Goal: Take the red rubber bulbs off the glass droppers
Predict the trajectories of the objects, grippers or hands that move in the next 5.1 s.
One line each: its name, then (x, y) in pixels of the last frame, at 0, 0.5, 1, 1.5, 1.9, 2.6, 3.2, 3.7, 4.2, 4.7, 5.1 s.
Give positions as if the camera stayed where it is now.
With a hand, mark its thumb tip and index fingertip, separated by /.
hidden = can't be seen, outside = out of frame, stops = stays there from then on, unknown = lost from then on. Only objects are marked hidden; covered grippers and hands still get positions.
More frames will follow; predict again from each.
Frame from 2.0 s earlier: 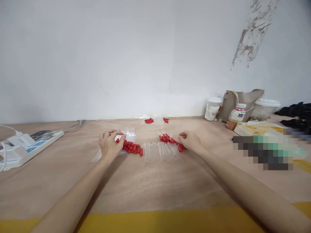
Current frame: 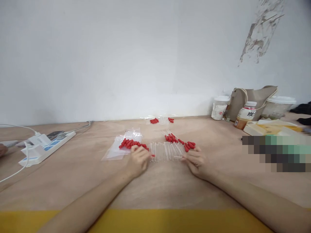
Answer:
red rubber bulb: (153, 156) (129, 134) (131, 139) (126, 141) (123, 140) hidden hidden hidden hidden hidden hidden
clear glass dropper tube: (179, 157) (184, 146) (179, 150) (179, 151) hidden hidden hidden hidden hidden hidden hidden
red rubber bulb: (181, 141) (181, 141) (181, 141) (181, 141) (181, 141) (184, 137) (160, 154) (163, 163) (152, 158) (127, 136) (124, 140)
clear glass dropper tube: hidden hidden hidden hidden (176, 137) (179, 129) (167, 154) (170, 164) (182, 152) (179, 148) (176, 151)
left hand: (153, 157)/(154, 159) (128, 137)/(129, 132) (130, 141)/(128, 137) (131, 139)/(131, 141) (128, 138)/(128, 138) (135, 141)/(136, 142) (160, 155)/(161, 156) (163, 163)/(158, 166) (154, 159)/(154, 162) (126, 139)/(127, 134) (127, 140)/(127, 137)
right hand: (184, 159)/(182, 162) (187, 146)/(182, 144) (179, 153)/(178, 149) (180, 151)/(179, 148) (184, 136)/(183, 138) (178, 134)/(178, 134) (170, 154)/(167, 153) (175, 163)/(173, 166) (182, 154)/(181, 158) (179, 148)/(175, 147) (171, 154)/(173, 149)

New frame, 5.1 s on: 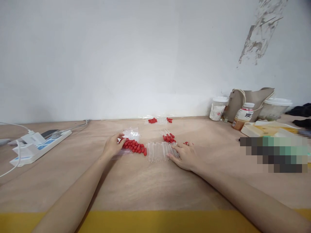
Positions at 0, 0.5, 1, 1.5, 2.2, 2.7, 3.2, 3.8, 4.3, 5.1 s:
red rubber bulb: (172, 136) (172, 136) (175, 132) (170, 160) (168, 165) (170, 168) (191, 137) (191, 143) (190, 143) hidden
clear glass dropper tube: hidden (168, 131) (172, 125) (161, 162) (161, 165) (162, 167) (146, 145) (154, 150) hidden hidden
left hand: (125, 139)/(124, 136) (121, 135)/(120, 135) (128, 140)/(128, 140) (156, 156)/(159, 152) (160, 163)/(161, 165) (156, 164)/(159, 165) (146, 148)/(152, 141) (155, 152)/(158, 152) (157, 160)/(159, 155) (154, 156)/(154, 147)
right hand: (169, 153)/(171, 148) (175, 136)/(176, 137) (174, 131)/(177, 135) (174, 160)/(170, 158) (173, 164)/(173, 167) (177, 166)/(174, 169) (193, 140)/(189, 137) (186, 144)/(187, 144) (190, 140)/(189, 141) (171, 136)/(174, 141)

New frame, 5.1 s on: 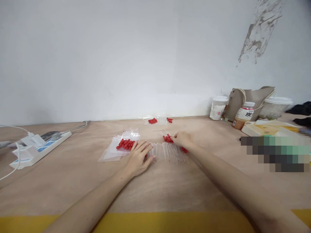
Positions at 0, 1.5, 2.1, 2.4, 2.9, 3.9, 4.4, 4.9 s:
red rubber bulb: (172, 138) (170, 162) (186, 140) (193, 136) (193, 142) hidden hidden hidden
clear glass dropper tube: (167, 133) (163, 162) (149, 146) (151, 143) (155, 153) hidden hidden hidden
red rubber bulb: hidden hidden hidden hidden hidden (171, 136) (173, 128) (179, 155)
clear glass dropper tube: hidden hidden hidden hidden hidden (166, 132) (168, 127) (166, 155)
left hand: (154, 156)/(154, 148) (160, 161)/(163, 161) (147, 151)/(152, 146) (148, 147)/(152, 142) (158, 156)/(160, 153) (158, 163)/(157, 150) (158, 163)/(155, 148) (159, 160)/(158, 151)
right hand: (172, 137)/(174, 141) (174, 161)/(174, 163) (190, 143)/(185, 141) (195, 138)/(195, 134) (193, 141)/(193, 142) (172, 133)/(175, 137) (170, 129)/(172, 132) (182, 157)/(178, 155)

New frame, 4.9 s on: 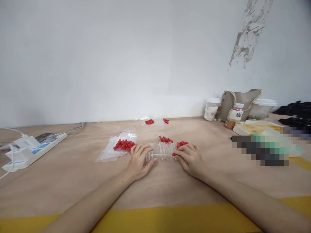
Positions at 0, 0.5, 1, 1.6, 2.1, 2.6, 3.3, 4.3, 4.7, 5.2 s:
red rubber bulb: (175, 154) (166, 163) (189, 136) (189, 141) (189, 140) hidden hidden hidden hidden hidden
clear glass dropper tube: (162, 155) (160, 164) (148, 144) (153, 152) hidden hidden hidden hidden hidden hidden
red rubber bulb: hidden hidden hidden hidden hidden (170, 140) (165, 136) (164, 162) (166, 159) (186, 133)
clear glass dropper tube: hidden hidden hidden hidden hidden hidden (158, 132) (158, 161) (159, 159) (141, 141)
left hand: (155, 159)/(155, 151) (156, 163)/(158, 165) (147, 150)/(152, 143) (156, 156)/(157, 154) (159, 163)/(157, 154) (157, 163)/(155, 149) (153, 154)/(152, 144) (154, 160)/(156, 161) (153, 160)/(157, 161) (139, 146)/(143, 146)
right hand: (177, 156)/(174, 154) (172, 163)/(170, 164) (190, 139)/(187, 136) (186, 141)/(187, 142) (189, 139)/(188, 141) (175, 137)/(175, 139) (167, 138)/(167, 139) (166, 163)/(170, 166) (167, 161)/(171, 164) (185, 136)/(183, 137)

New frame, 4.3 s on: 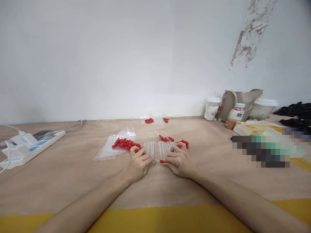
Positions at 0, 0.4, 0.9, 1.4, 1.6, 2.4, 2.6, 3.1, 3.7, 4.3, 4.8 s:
red rubber bulb: (163, 161) (165, 158) (186, 132) (192, 134) (190, 136) (191, 141) hidden hidden hidden hidden hidden
clear glass dropper tube: (156, 161) (158, 159) (140, 140) (145, 147) (146, 150) hidden hidden hidden hidden hidden hidden
red rubber bulb: (171, 138) (171, 138) (171, 138) (171, 138) (171, 138) (171, 138) (171, 138) (174, 130) (168, 159) (179, 146) (191, 138)
clear glass dropper tube: (165, 135) (165, 135) (165, 135) (165, 135) (165, 135) (165, 135) (165, 135) (169, 126) (161, 160) (152, 150) (156, 146)
left hand: (152, 159)/(154, 161) (151, 159)/(155, 160) (137, 145)/(142, 145) (142, 148)/(146, 148) (147, 151)/(149, 149) (148, 152)/(148, 147) (146, 148)/(146, 143) (138, 145)/(138, 140) (158, 161)/(161, 157) (145, 153)/(150, 150) (152, 148)/(156, 149)
right hand: (164, 162)/(168, 165) (166, 160)/(169, 163) (184, 135)/(183, 136) (190, 137)/(190, 135) (189, 137)/(188, 136) (190, 141)/(193, 145) (187, 135)/(187, 138) (173, 131)/(175, 133) (171, 159)/(167, 158) (185, 147)/(180, 146) (193, 139)/(194, 139)

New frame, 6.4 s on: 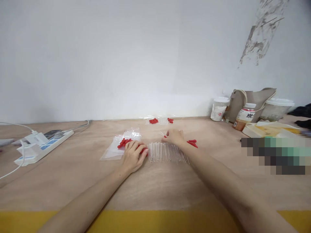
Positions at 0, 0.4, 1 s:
glass dropper with red bulb: (165, 135) (165, 138) (167, 164)
left hand: (146, 150)/(148, 149) (147, 151)/(148, 146) (160, 162)/(161, 163)
right hand: (164, 139)/(167, 137) (169, 139)/(170, 140) (173, 163)/(171, 163)

